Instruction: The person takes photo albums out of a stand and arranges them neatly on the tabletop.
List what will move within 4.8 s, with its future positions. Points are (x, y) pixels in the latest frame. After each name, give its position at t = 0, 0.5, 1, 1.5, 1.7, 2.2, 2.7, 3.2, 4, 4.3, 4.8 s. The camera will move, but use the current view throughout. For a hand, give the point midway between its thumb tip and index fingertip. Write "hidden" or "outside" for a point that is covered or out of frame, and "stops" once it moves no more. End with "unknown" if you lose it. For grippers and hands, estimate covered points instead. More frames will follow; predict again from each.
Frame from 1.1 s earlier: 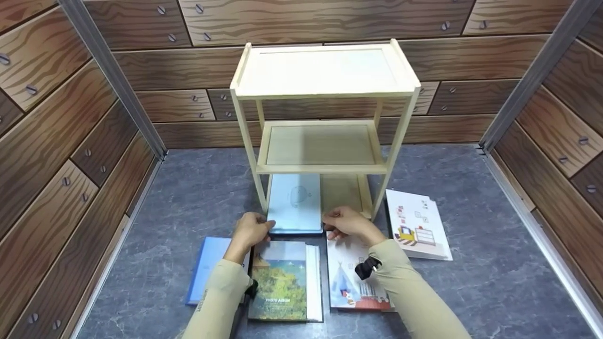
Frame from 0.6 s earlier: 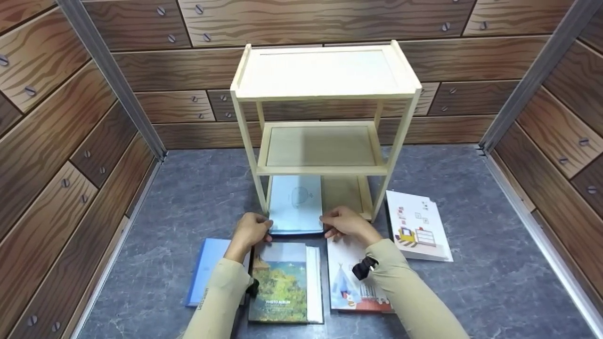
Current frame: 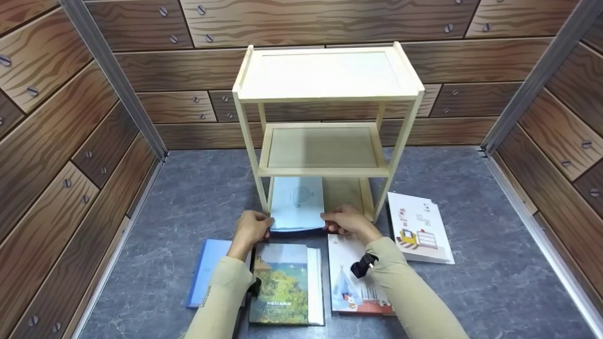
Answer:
light blue photo album: (297, 201) (297, 200) (297, 202) (297, 204) (298, 206) (300, 212) (301, 217) (305, 223) (306, 238) (298, 242) (284, 244)
left hand: (284, 224) (284, 222) (284, 225) (284, 229) (285, 231) (286, 234) (287, 241) (288, 244) (289, 261) (283, 268) (267, 271)
right hand: (330, 223) (328, 223) (328, 223) (329, 226) (331, 227) (332, 231) (335, 236) (340, 246) (342, 266) (337, 273) (329, 279)

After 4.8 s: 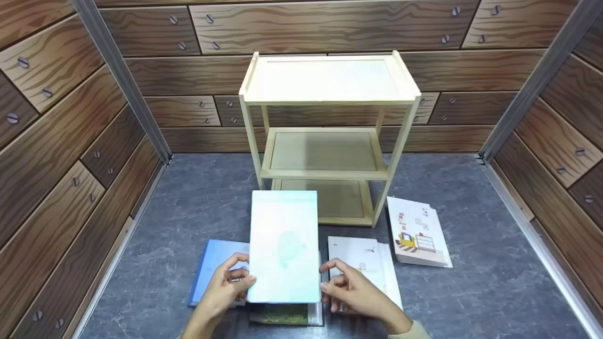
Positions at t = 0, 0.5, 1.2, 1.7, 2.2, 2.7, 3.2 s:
light blue photo album: (285, 245) (256, 244) (228, 244) (215, 217) (230, 198) (237, 202) (235, 206)
left hand: (268, 271) (239, 269) (212, 268) (198, 242) (215, 217) (223, 215) (222, 221)
right hand: (328, 280) (336, 278) (348, 271) (363, 273) (373, 279) stops

